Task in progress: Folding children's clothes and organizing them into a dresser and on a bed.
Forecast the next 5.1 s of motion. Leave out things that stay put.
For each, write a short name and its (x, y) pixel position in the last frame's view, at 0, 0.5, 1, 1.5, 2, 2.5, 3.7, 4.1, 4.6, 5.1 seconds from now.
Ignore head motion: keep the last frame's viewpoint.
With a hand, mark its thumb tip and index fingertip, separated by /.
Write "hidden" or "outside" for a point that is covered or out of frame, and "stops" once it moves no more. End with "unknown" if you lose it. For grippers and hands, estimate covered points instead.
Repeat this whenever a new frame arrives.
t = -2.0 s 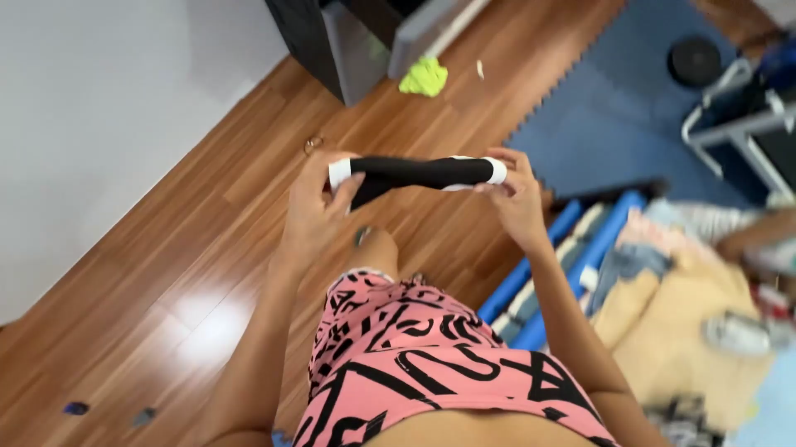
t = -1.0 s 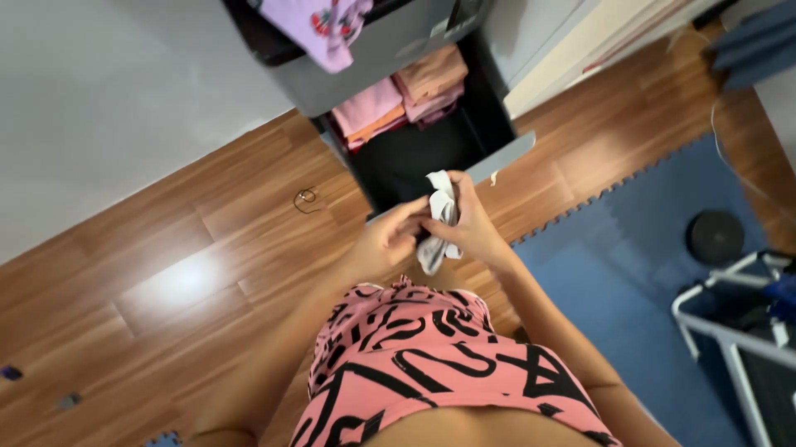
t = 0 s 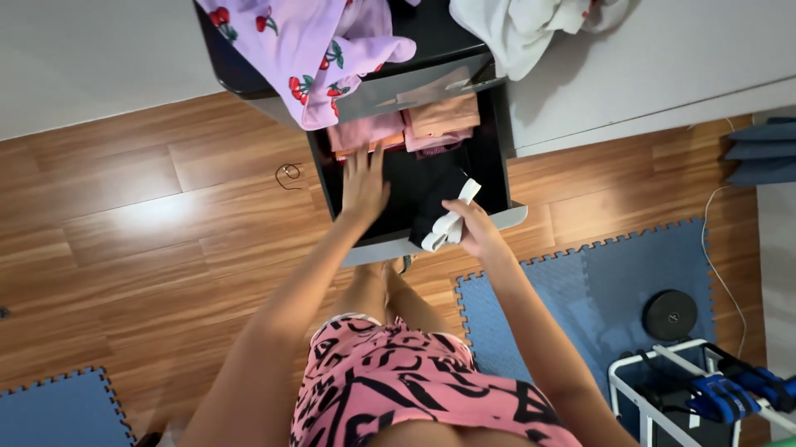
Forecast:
black garment with white trim: (444, 211) (430, 208) (420, 195) (421, 197) (387, 163) hidden (391, 130) hidden hidden hidden
folded pink and orange clothes: (368, 134) (379, 129) (388, 124) (385, 117) (383, 131) (380, 152) (366, 170) (375, 150) (388, 136) (400, 141)
left hand: (386, 185)/(379, 142) (367, 122)/(362, 109) (388, 129)/(381, 101) (379, 114)/(379, 91) (382, 107)/(380, 84) (385, 171)/(393, 141) (371, 200)/(379, 160) (398, 174)/(397, 138) (384, 138)/(386, 116) (391, 135)/(386, 112)
right hand: (448, 202)/(453, 202) (440, 195)/(444, 196) (429, 179)/(428, 184) (430, 183)/(429, 184) (397, 154)/(397, 154) (404, 132)/(388, 140) (404, 110)/(403, 105) (413, 117)/(392, 119) (402, 121)/(403, 107) (418, 122)/(424, 104)

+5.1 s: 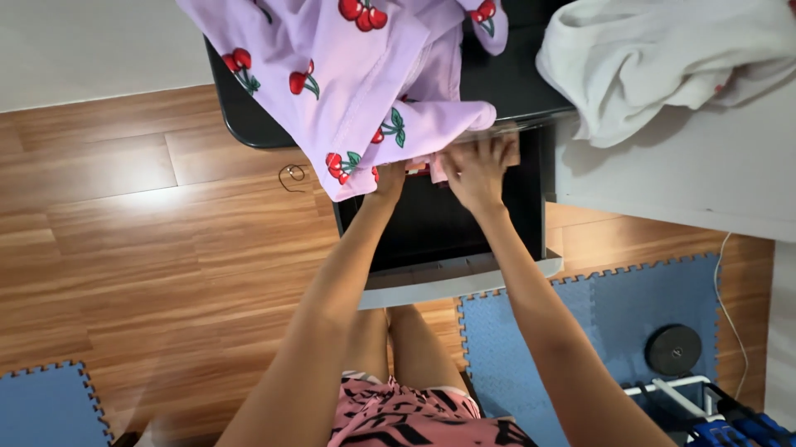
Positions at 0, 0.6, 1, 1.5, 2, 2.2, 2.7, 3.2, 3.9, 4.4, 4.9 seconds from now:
folded pink and orange clothes: (417, 166) (411, 162) (408, 159) (386, 171) (386, 171) (386, 171) hidden hidden hidden hidden hidden
left hand: (407, 156)/(404, 132) (422, 131)/(402, 119) (422, 153)/(405, 125) (389, 315)/(385, 280) outside outside outside outside outside outside outside
right hand: (442, 155)/(451, 135) (440, 146)/(448, 132) (453, 154)/(465, 129) (419, 282)/(410, 256) (322, 426)/(302, 416) outside outside outside outside outside outside

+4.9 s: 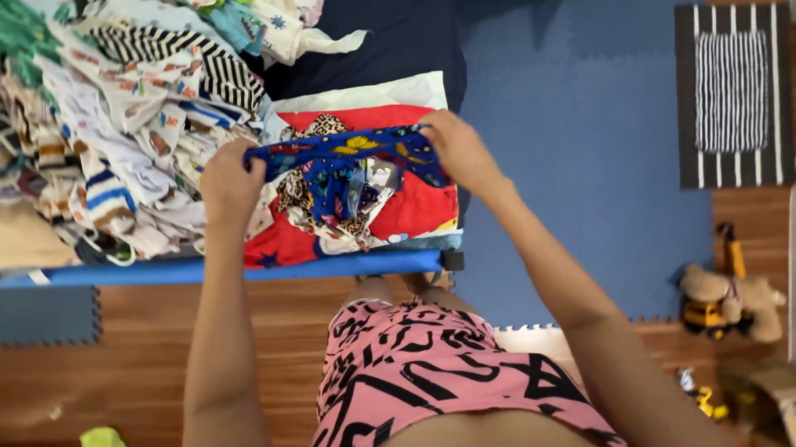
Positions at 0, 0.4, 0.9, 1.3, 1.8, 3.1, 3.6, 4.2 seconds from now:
blue butterfly strappy top: (348, 151) (389, 193) (541, 130) (587, 51) outside outside outside outside
left hand: (251, 159)/(248, 146) (297, 212)/(281, 200) (428, 161)/(417, 155) (488, 104)/(475, 102) (467, 59)/(447, 68) (407, 29)/(401, 41) outside outside
right hand: (423, 131)/(422, 126) (523, 150)/(524, 138) (664, 88)/(673, 79) outside outside outside outside outside

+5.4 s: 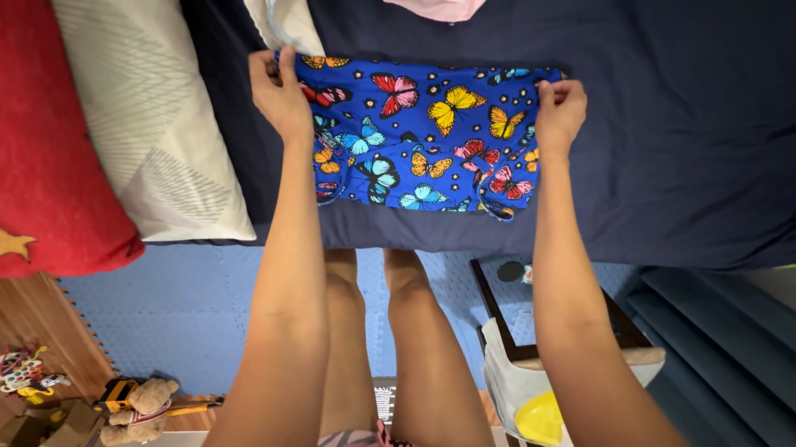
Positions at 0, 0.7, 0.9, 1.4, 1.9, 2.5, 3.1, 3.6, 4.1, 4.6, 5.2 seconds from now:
blue butterfly strappy top: (423, 134) (429, 141) (429, 141) (434, 131) (463, 144) stops
blue butterfly shorts: outside outside outside outside outside outside (56, 275) outside hidden hidden hidden
left hand: (288, 45)/(283, 58) (376, 153)/(372, 113) (385, 152)/(357, 103) (359, 183)/(346, 162) (274, 166)/(244, 129) outside (126, 317)/outside outside unknown
right hand: (544, 82)/(555, 90) (501, 132)/(534, 104) (474, 171)/(499, 139) (510, 184)/(545, 165) (416, 151)/(449, 89) (128, 163)/(71, 54) (272, 210)/(265, 180) outside unknown

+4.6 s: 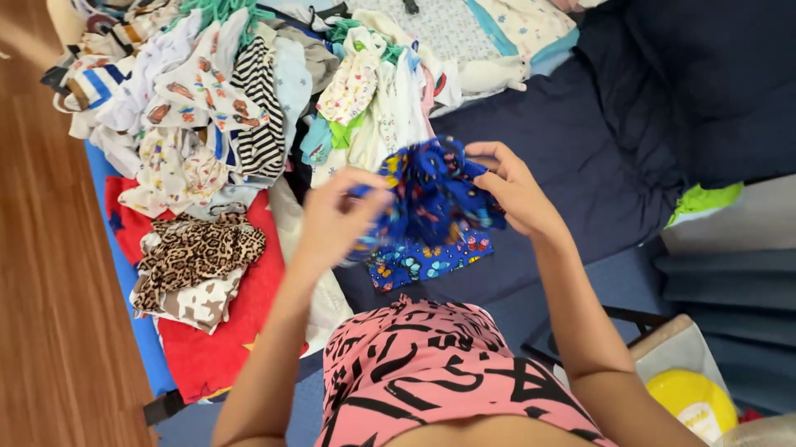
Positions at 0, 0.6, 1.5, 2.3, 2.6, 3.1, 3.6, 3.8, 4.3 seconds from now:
blue butterfly strappy top: (432, 258) (432, 258) (432, 258) (432, 258) (432, 258) (416, 226) (447, 215) (450, 213) (455, 196)
blue butterfly shorts: (429, 192) (460, 204) (427, 230) (422, 236) (422, 236) (420, 237) hidden hidden hidden
left hand: (386, 198)/(382, 188) (457, 226)/(450, 183) (399, 234)/(386, 233) (402, 260)/(390, 246) (400, 257)/(383, 244) (400, 254)/(374, 252) (484, 228)/(468, 213) (462, 231)/(451, 215) (447, 230)/(433, 216)
right hand: (475, 180)/(467, 151) (472, 211)/(462, 164) (452, 208)/(457, 196) (406, 264)/(400, 247) (452, 226)/(454, 208) (411, 231)/(406, 214) (462, 209)/(465, 200) (465, 212)/(473, 195) (461, 229)/(462, 213)

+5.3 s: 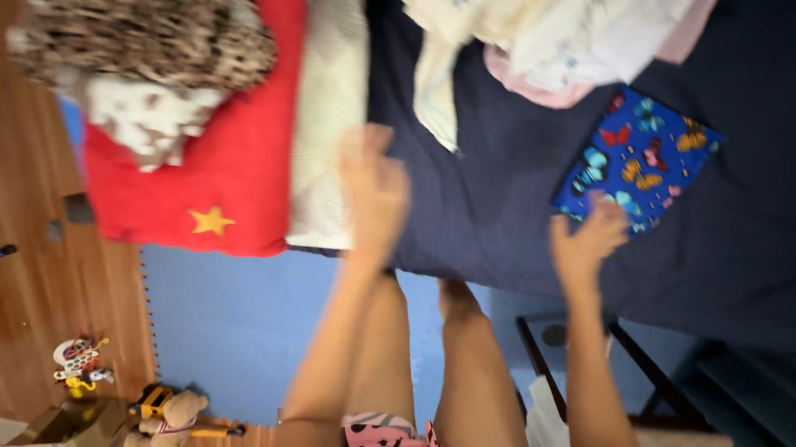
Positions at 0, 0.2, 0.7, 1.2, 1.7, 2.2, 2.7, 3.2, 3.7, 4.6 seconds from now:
leopard print strappy top: (155, 43) (155, 43) (212, 47) (378, 186) (564, 179) (369, 168) (109, 205) (542, 195) (569, 268) (540, 248)
leopard print shorts: (62, 52) (62, 52) (70, 53) (309, 71) (430, 231) (20, 209) (175, 236) stops
left hand: (390, 165)/(385, 135) (211, 100)/(174, 55) (17, 79)/outside (144, 270)/(71, 83) outside unknown
right hand: (558, 219)/(597, 203) (451, 207)/(471, 171) (318, 237)/(329, 172) (283, 340)/(339, 199) (602, 308)/(571, 245) (269, 213)/(261, 182) outside unknown

